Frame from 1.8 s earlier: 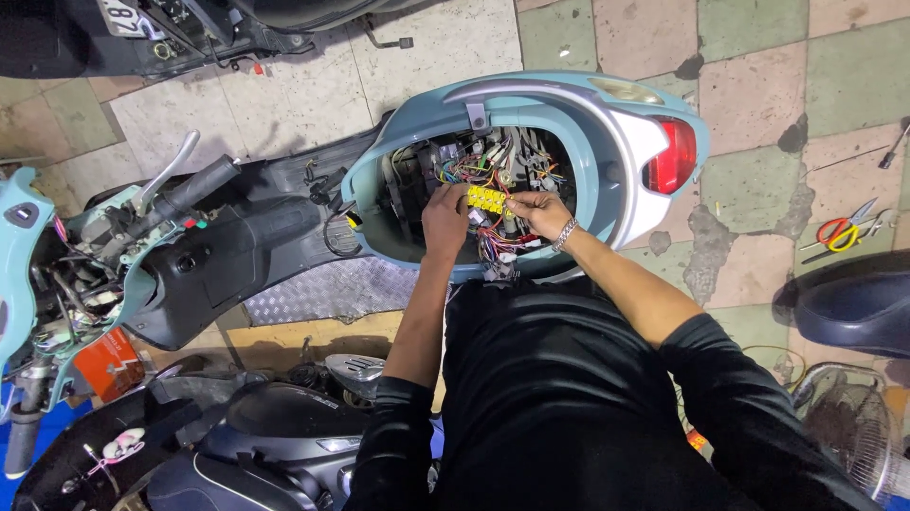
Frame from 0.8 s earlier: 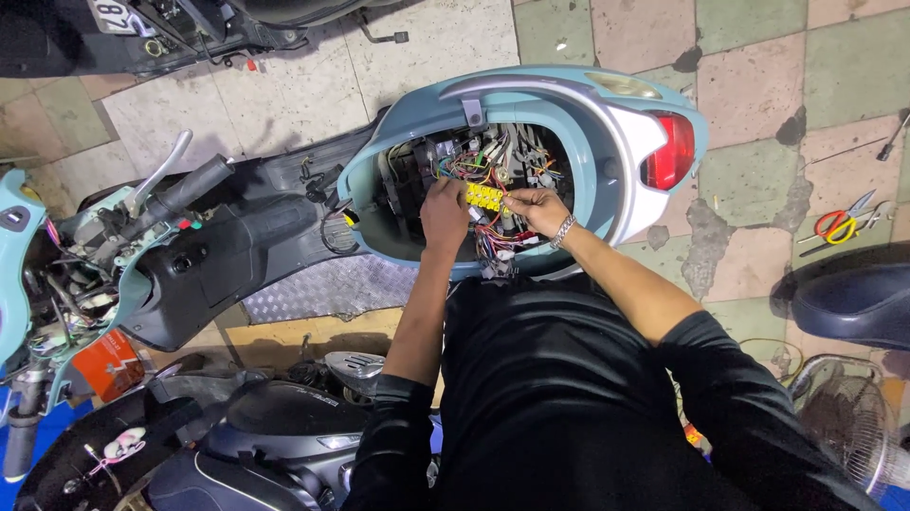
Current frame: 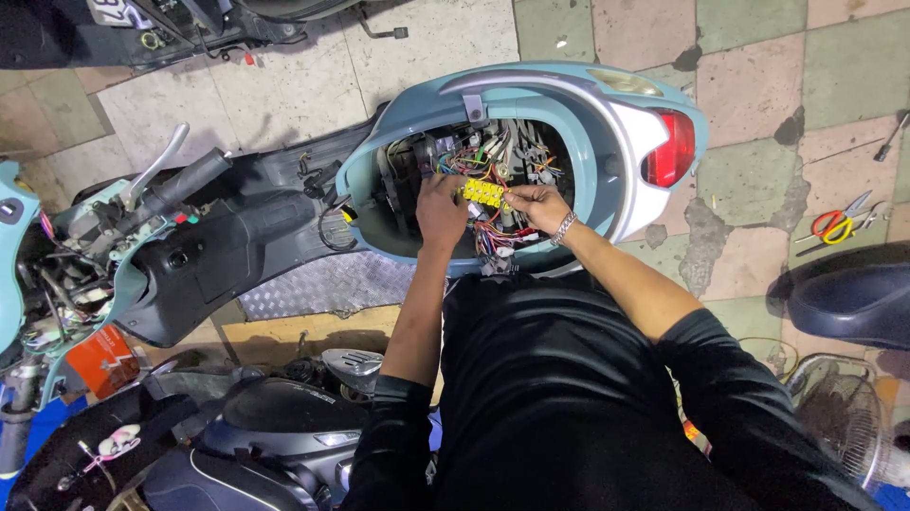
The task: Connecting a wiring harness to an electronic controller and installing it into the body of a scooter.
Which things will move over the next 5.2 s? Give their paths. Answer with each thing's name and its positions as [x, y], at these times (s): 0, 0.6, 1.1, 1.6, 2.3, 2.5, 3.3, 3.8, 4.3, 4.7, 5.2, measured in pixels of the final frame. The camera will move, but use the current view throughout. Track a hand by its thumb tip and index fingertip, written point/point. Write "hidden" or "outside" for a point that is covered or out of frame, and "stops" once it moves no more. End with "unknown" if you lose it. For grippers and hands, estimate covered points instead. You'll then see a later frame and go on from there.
left hand: [463, 189]/[461, 189] [465, 186]/[459, 190] [465, 190]/[458, 193] [456, 188]/[454, 180] [465, 243]/[463, 240] [481, 247]/[469, 235] [478, 236]/[481, 230] [473, 210]/[474, 207] [499, 227]/[494, 227] [494, 222]/[489, 210] [478, 218]/[472, 210]
right hand: [507, 197]/[506, 196] [507, 198]/[506, 197] [507, 198]/[506, 197] [508, 198]/[505, 196] [529, 239]/[530, 236] [532, 256]/[534, 246] [491, 237]/[493, 233] [508, 202]/[512, 194] [505, 199]/[509, 190] [502, 203]/[504, 194] [503, 195]/[506, 194]

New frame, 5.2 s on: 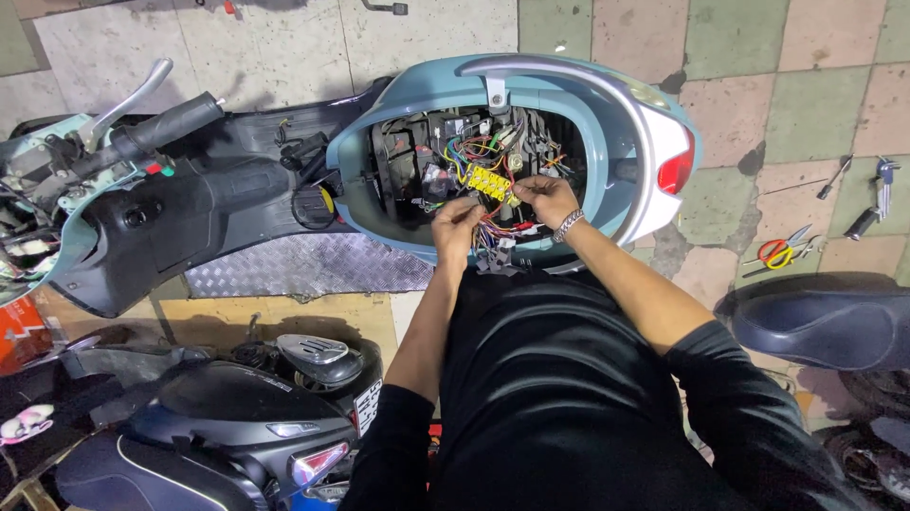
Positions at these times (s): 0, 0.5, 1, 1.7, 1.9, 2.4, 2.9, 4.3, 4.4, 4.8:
left hand: [483, 207]/[477, 198] [501, 200]/[492, 195] [504, 199]/[490, 197] [502, 150]/[495, 159] [505, 167]/[496, 164] [510, 172]/[504, 164] [507, 174]/[499, 158] [509, 177]/[511, 158] stops

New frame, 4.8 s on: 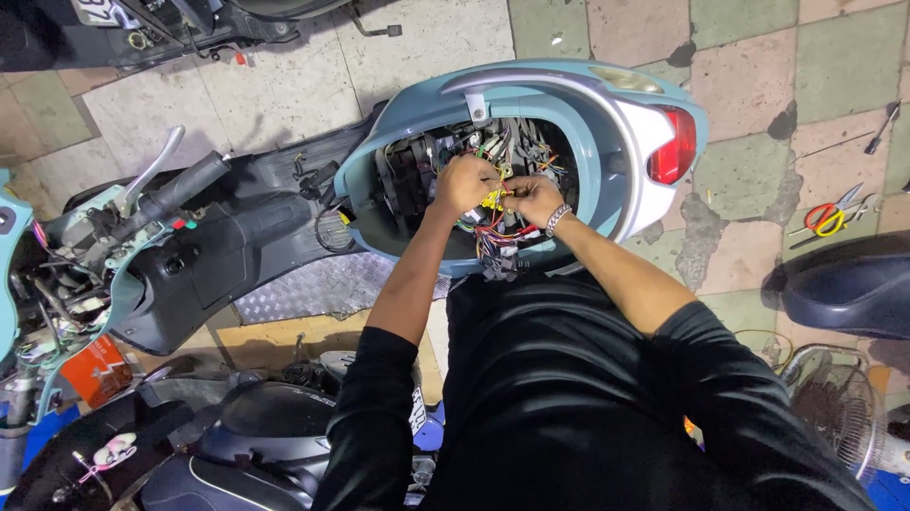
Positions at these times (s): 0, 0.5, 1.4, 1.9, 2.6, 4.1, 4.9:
left hand: [502, 183]/[501, 176] [498, 183]/[494, 174] [536, 257]/[531, 253] [489, 247]/[495, 239] [498, 214]/[491, 212] [490, 220]/[485, 216] [500, 210]/[495, 213]
right hand: [498, 202]/[498, 191] [501, 198]/[501, 188] [522, 221]/[517, 248] [519, 219]/[522, 237] [498, 193]/[500, 194] [502, 194]/[509, 186] [496, 206]/[509, 194]

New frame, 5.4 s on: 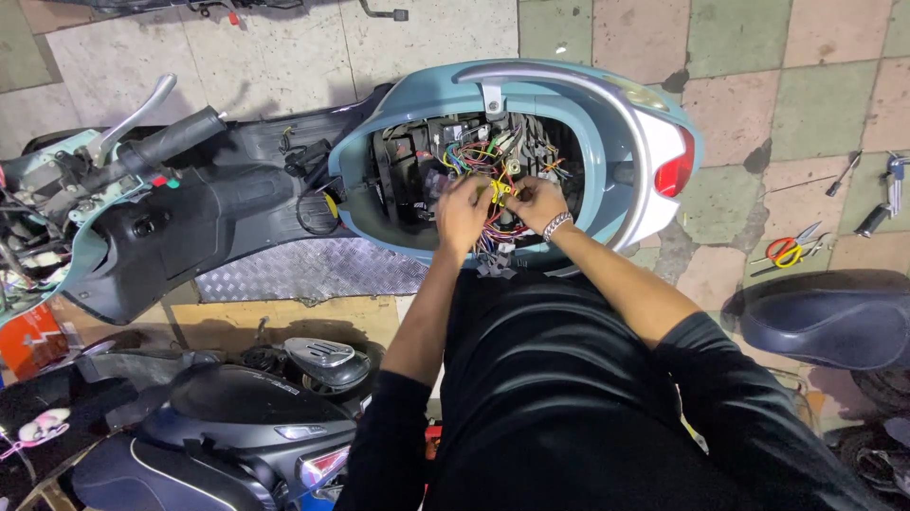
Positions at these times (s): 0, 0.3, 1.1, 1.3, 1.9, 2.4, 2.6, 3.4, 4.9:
left hand: [494, 189]/[491, 184] [509, 181]/[505, 177] [483, 199]/[484, 192] [494, 198]/[485, 198] [499, 194]/[497, 189] [497, 193]/[499, 189] [479, 179]/[481, 174] [393, 214]/[390, 211] [432, 168]/[432, 164]

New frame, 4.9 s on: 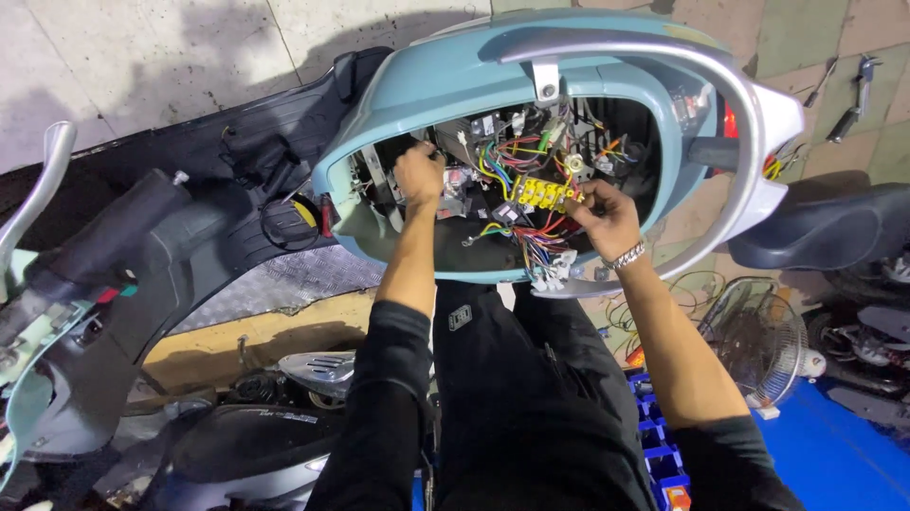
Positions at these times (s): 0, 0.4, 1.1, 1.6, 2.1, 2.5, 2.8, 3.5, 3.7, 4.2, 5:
yellow terminal block with wires: [546, 194] [545, 191] [570, 198] [573, 202] [575, 198] [569, 197] [569, 199] [550, 194] stops
left hand: [437, 159]/[435, 153] [541, 212]/[542, 205] [592, 209]/[579, 208] [584, 210]/[591, 205] [587, 210]/[579, 209] [583, 212]/[576, 210] [590, 216]/[591, 213] [565, 215]/[556, 209] [567, 223]/[566, 219] [573, 213]/[560, 208] [566, 215]/[561, 207]
right hand: [566, 202]/[575, 192] [566, 201]/[572, 191] [594, 200]/[587, 196] [591, 202]/[586, 199] [592, 201]/[586, 198] [591, 202]/[587, 198] [583, 195]/[574, 180] [564, 184]/[561, 178] [562, 194]/[560, 186] [562, 188]/[555, 183] [561, 188]/[553, 184]

